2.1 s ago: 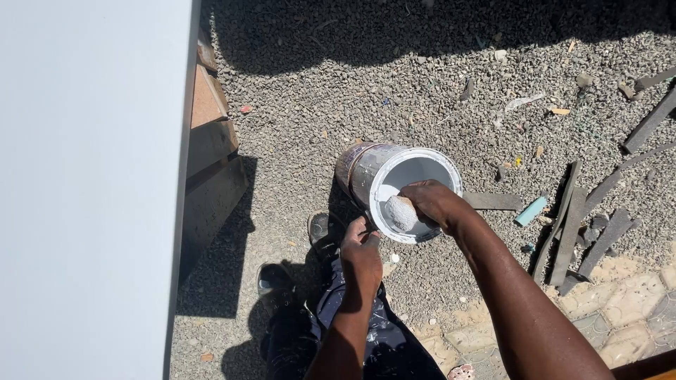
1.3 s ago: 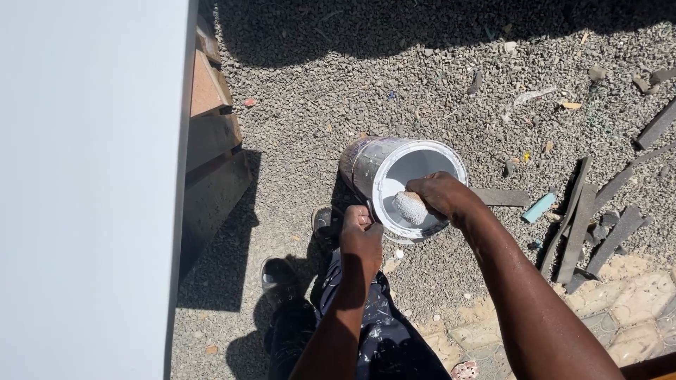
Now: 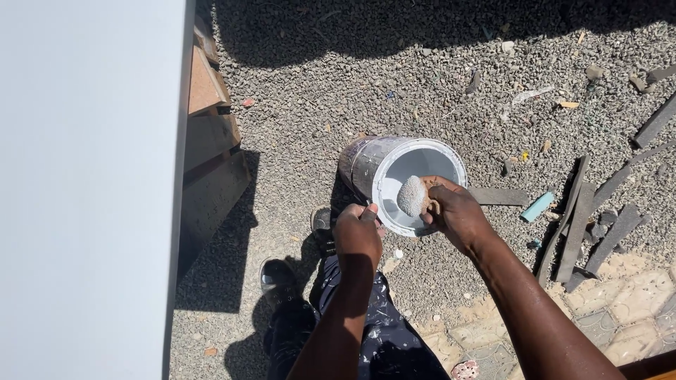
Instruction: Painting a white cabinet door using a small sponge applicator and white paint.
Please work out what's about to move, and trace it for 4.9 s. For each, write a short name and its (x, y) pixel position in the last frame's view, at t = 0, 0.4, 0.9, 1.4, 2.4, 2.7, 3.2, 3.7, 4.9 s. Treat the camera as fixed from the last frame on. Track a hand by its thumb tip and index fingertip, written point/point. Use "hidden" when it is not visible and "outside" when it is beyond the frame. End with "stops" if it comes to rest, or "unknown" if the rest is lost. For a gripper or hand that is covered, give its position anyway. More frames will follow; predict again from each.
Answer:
small round sponge applicator: (414, 196) (400, 204) (406, 184) (404, 164) (408, 210) (405, 203) (407, 208) (424, 212) (196, 190)
left hand: (372, 207)/(374, 215) (374, 205)/(374, 210) (372, 206)/(375, 213) (372, 204)/(375, 210) (373, 203)/(375, 209) (374, 203)/(377, 207) (376, 201)/(377, 207) (373, 265)/(383, 247) (181, 337)/(230, 293)
right hand: (430, 193)/(416, 186) (416, 204)/(402, 195) (406, 194)/(410, 176) (407, 174)/(402, 167) (408, 193)/(415, 203) (407, 186)/(418, 194) (398, 193)/(414, 199) (442, 207)/(413, 190) (211, 199)/(188, 182)

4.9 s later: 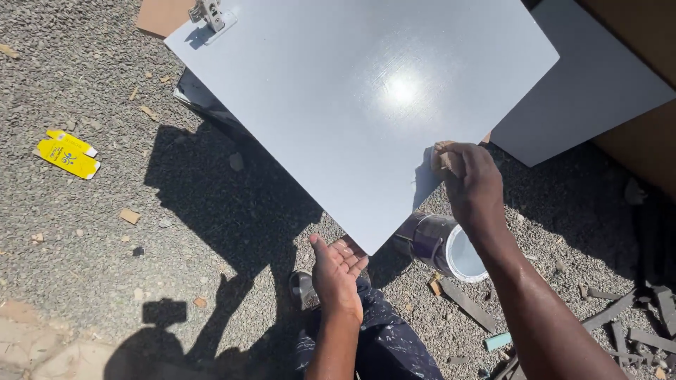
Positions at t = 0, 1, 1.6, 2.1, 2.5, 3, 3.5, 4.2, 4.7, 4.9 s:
small round sponge applicator: (443, 159) (514, 105) (491, 114) (334, 269) (439, 142) (537, 62) (316, 279) (560, 36) (381, 195) (329, 275)
left hand: (310, 241)/(352, 237) (395, 226)/(419, 219) (265, 217)/(278, 203) (261, 160)/(265, 175) (354, 116)/(331, 96) (328, 101)/(316, 65) (332, 102)/(311, 60) (350, 105)/(308, 81) (374, 99)/(328, 73) (382, 97)/(338, 69)
right hand: (442, 169)/(448, 153) (511, 111)/(518, 96) (495, 108)/(498, 106) (340, 283)/(330, 257) (440, 146)/(443, 129) (547, 53)/(549, 57) (328, 295)/(308, 268) (571, 32)/(575, 25) (382, 209)/(386, 191) (339, 290)/(314, 260)

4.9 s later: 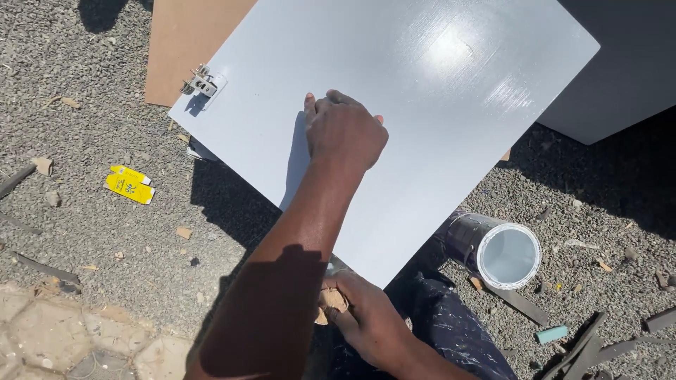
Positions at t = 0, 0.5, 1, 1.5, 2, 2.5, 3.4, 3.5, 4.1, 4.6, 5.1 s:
small round sponge applicator: (331, 303) (499, 108) (503, 86) (330, 294) (519, 258) (498, 238) (492, 252) (491, 255) (503, 254) (490, 152) (407, 139)
left hand: (376, 115)/(328, 92) (376, 136)/(337, 116) (394, 125)/(348, 109) (386, 111)/(345, 82) (492, 312)/(499, 303) (512, 308)/(498, 277) (510, 302)/(492, 275) (508, 301)/(489, 276) (528, 295)/(527, 293) (356, 82)/(315, 82) (352, 94)/(316, 86)
right hand: (341, 317)/(315, 289) (512, 116)/(495, 96) (512, 76)/(510, 75) (329, 293)/(326, 291) (528, 260)/(527, 254) (493, 237)/(495, 234) (508, 253)/(504, 253) (504, 252)/(499, 254) (508, 241)/(498, 245) (516, 144)/(490, 130) (413, 143)/(408, 133)

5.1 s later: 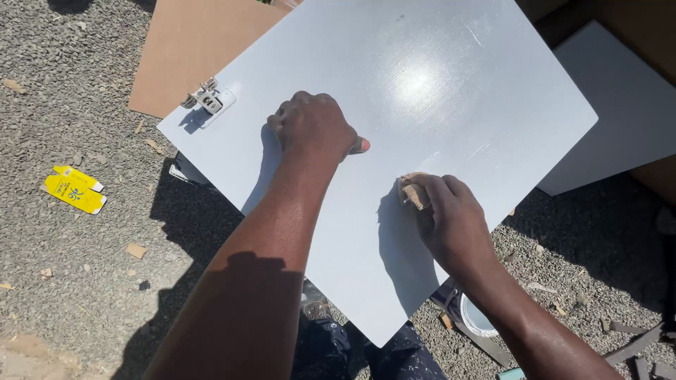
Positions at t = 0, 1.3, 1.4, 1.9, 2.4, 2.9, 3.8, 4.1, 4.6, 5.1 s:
small round sponge applicator: (413, 192) (322, 336) (347, 301) (579, 78) (319, 302) (569, 61) (545, 88) (513, 83) (312, 329) (519, 312)
left hand: (356, 133)/(316, 119) (376, 144)/(323, 115) (376, 144)/(323, 117) (367, 154)/(319, 140) (371, 139)/(326, 123) (370, 156)/(325, 138) (378, 167)/(334, 151) (373, 159)/(324, 139) (386, 135)/(340, 114) (496, 287)/(479, 294)
right hand: (420, 198)/(415, 185) (330, 358)/(317, 318) (343, 328)/(339, 298) (592, 74)/(588, 74) (323, 327)/(312, 295) (577, 53)/(577, 55) (554, 87)/(551, 78) (524, 69)/(530, 76) (327, 359)/(310, 302) (522, 320)/(531, 318)

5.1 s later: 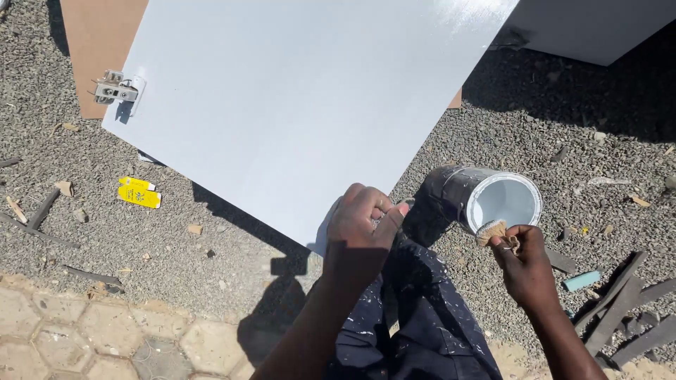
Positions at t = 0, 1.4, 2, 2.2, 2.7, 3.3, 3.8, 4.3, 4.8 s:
small round sponge applicator: (493, 233) (481, 209) (469, 229) (473, 234) (485, 225) (447, 184) (326, 105) (305, 122) (330, 120)
left hand: (401, 211)/(388, 222) (480, 264)/(464, 255) (477, 265)/(465, 258) (476, 264)/(461, 257) (476, 267)/(474, 260) (268, 187)/(291, 210) (238, 88)/(221, 79) (250, 98)/(236, 92) (273, 122)/(242, 99)
right hand: (496, 240)/(508, 236) (482, 209)/(481, 207) (482, 222)/(472, 221) (474, 223)/(467, 230) (482, 216)/(474, 222) (466, 183)/(449, 160) (330, 93)/(328, 92) (310, 131)/(303, 111) (329, 136)/(328, 110)

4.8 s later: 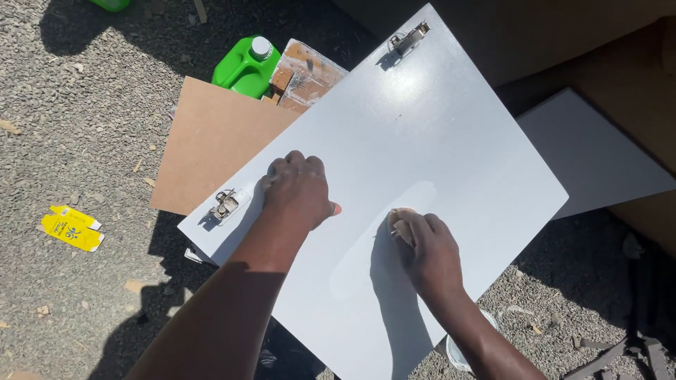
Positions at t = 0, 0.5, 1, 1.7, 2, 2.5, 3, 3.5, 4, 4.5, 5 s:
small round sponge applicator: (400, 224) (466, 160) (350, 290) (419, 192) (283, 348) (511, 95) (302, 341) (512, 110) (329, 284) (416, 326) (473, 354)
left hand: (336, 205)/(305, 172) (336, 210)/(300, 179) (345, 194)/(312, 161) (337, 198)/(304, 172) (337, 191)/(308, 164) (338, 202)/(309, 177) (353, 199)/(319, 170) (333, 205)/(309, 193) (344, 201)/(318, 185) (367, 247)/(348, 251) outside
right hand: (396, 238)/(401, 215) (469, 154)/(470, 155) (352, 310)/(348, 287) (423, 194)/(427, 189) (285, 371)/(276, 350) (526, 92)/(527, 88) (310, 358)/(298, 328) (510, 120)/(516, 114) (334, 291)/(337, 279) unknown

